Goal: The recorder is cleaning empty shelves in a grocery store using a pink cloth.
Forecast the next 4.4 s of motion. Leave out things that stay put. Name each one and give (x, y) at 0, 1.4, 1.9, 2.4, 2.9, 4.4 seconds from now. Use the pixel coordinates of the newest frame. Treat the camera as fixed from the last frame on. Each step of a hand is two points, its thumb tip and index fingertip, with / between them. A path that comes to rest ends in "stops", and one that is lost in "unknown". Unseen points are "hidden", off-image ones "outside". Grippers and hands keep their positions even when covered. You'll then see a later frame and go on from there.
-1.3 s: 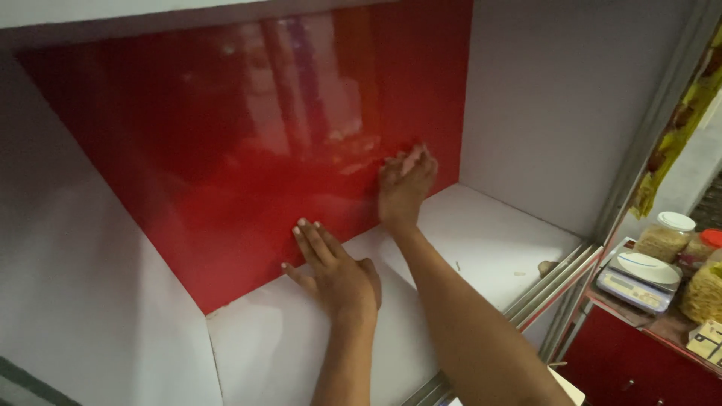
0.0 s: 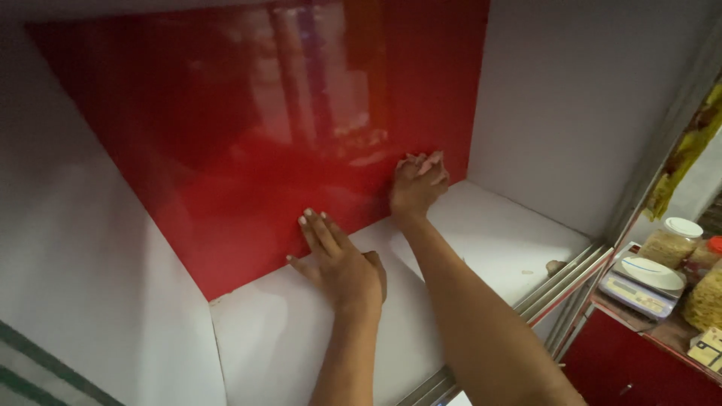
pink cloth: (424, 166) (406, 146) (349, 139) (434, 158) (263, 166) (270, 174)
left hand: (365, 253)/(321, 216) (365, 250)/(318, 219) (367, 253)/(320, 219) (367, 254)/(319, 219) (385, 268)/(345, 222) (381, 257)/(334, 211)
right hand: (414, 157)/(424, 154) (393, 151)/(424, 127) (334, 169)/(346, 123) (427, 151)/(440, 148) (293, 198)/(251, 166) (286, 209)/(243, 182)

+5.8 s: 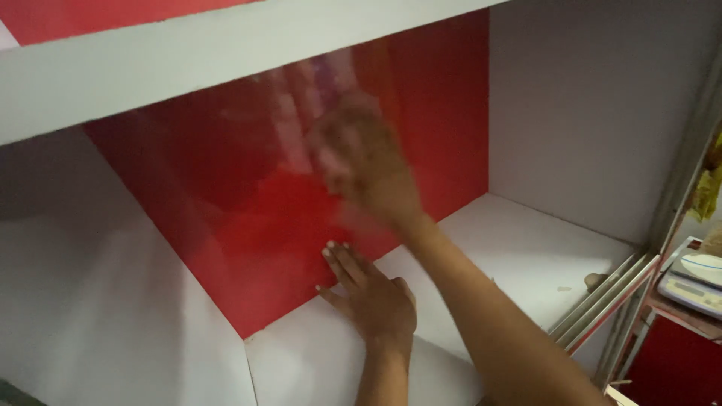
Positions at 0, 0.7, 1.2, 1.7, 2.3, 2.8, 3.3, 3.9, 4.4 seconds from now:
pink cloth: (342, 135) (393, 115) (410, 101) (463, 153) (393, 108) (474, 167) (453, 77) (474, 178) (445, 83)
right hand: (325, 188)/(317, 131) (366, 141)/(381, 96) (380, 122)/(420, 73) (452, 149)/(463, 138) (371, 142)/(383, 90) (467, 161)/(468, 160) (454, 111)/(472, 96) (468, 173)/(475, 158) (420, 101)/(446, 60)

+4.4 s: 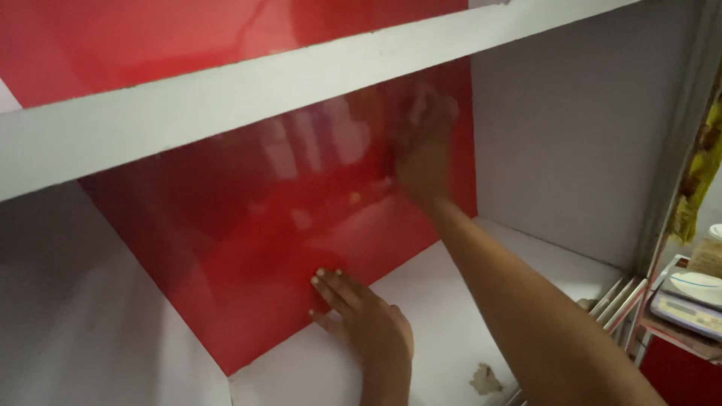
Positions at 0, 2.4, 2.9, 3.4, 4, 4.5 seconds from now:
pink cloth: (426, 111) (202, 223) (205, 337) (207, 234) (245, 279) (423, 202)
right hand: (404, 128)/(427, 90) (209, 278)/(180, 256) (240, 349)/(204, 355) (224, 273)/(180, 243) (273, 301)/(227, 285) (427, 192)/(421, 181)

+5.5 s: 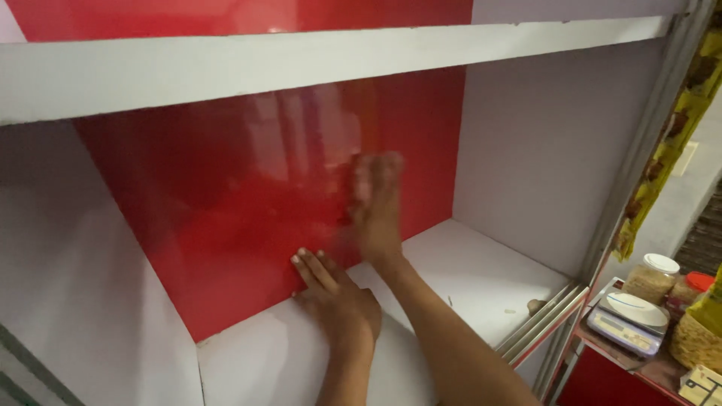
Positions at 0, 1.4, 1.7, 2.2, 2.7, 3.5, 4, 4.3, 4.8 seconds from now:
pink cloth: (373, 178) (310, 222) (275, 260) (394, 201) (339, 199) (341, 193) (383, 182) (342, 189) (418, 204)
left hand: (361, 287)/(314, 253) (350, 265)/(314, 236) (350, 258)/(312, 235) (360, 256)/(324, 235) (365, 252)/(326, 232) (378, 262)/(325, 234) (377, 259)/(326, 235) (378, 260)/(330, 236) (366, 265)/(326, 230)
right hand: (356, 202)/(373, 163) (314, 248)/(311, 215) (300, 266)/(294, 244) (377, 199)/(399, 177) (324, 239)/(319, 208) (328, 225)/(329, 184) (368, 195)/(396, 163) (331, 224)/(326, 184) (404, 209)/(418, 199)

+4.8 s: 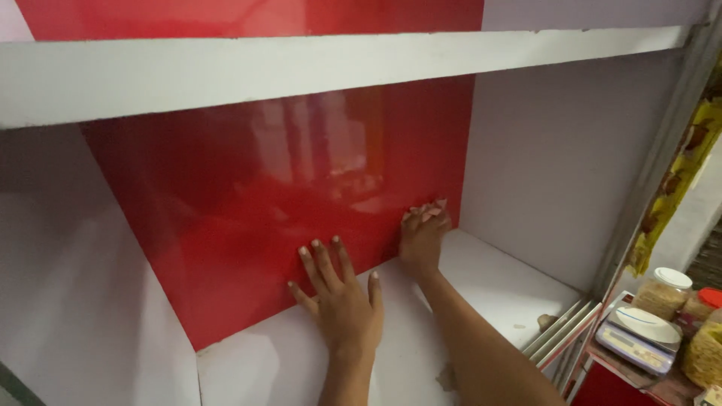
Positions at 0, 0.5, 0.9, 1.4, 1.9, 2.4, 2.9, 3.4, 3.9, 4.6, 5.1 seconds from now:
pink cloth: (426, 213) (335, 196) (405, 188) (336, 199) (340, 199) (483, 147) (470, 206) (493, 118) (476, 215) (498, 218) (558, 115)
left hand: (374, 275)/(333, 238) (371, 285)/(332, 241) (366, 287)/(329, 239) (371, 283)/(329, 239) (371, 281)/(335, 241) (379, 287)/(340, 244) (385, 289)/(342, 248) (393, 289)/(339, 247) (392, 289)/(344, 248) (385, 288)/(341, 249) (384, 291)/(342, 252)
right hand: (412, 217)/(427, 208) (327, 226)/(346, 175) (380, 201)/(409, 164) (327, 237)/(327, 183) (337, 235)/(335, 185) (470, 162)/(467, 143) (481, 224)/(457, 203) (491, 151)/(489, 116) (478, 234)/(471, 214) (511, 225)/(492, 210) (550, 154)/(553, 100)

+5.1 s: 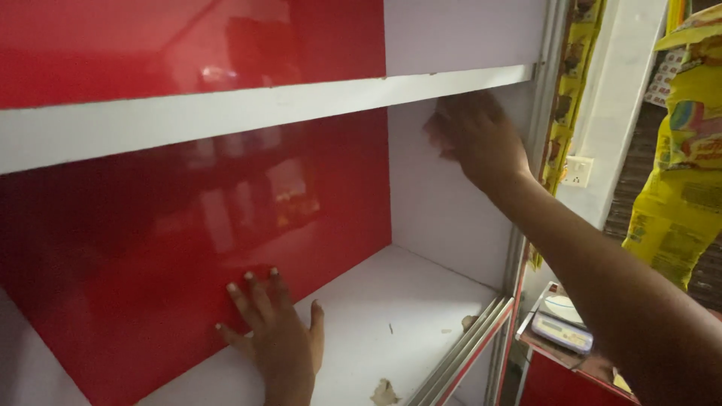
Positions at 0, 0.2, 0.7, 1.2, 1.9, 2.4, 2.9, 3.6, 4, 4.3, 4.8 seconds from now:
pink cloth: (443, 129) (436, 171) (456, 130) (447, 244) (448, 223) (460, 134) (441, 231) (423, 223) (420, 139) (411, 186) (398, 140)
right hand: (443, 162)/(437, 116) (439, 204)/(422, 164) (457, 165)/(442, 125) (461, 261)/(436, 235) (458, 241)/(435, 206) (457, 175)/(446, 127) (457, 250)/(426, 219) (440, 250)/(409, 216) (423, 170)/(407, 122) (420, 206)/(397, 169) (403, 167)/(390, 141)

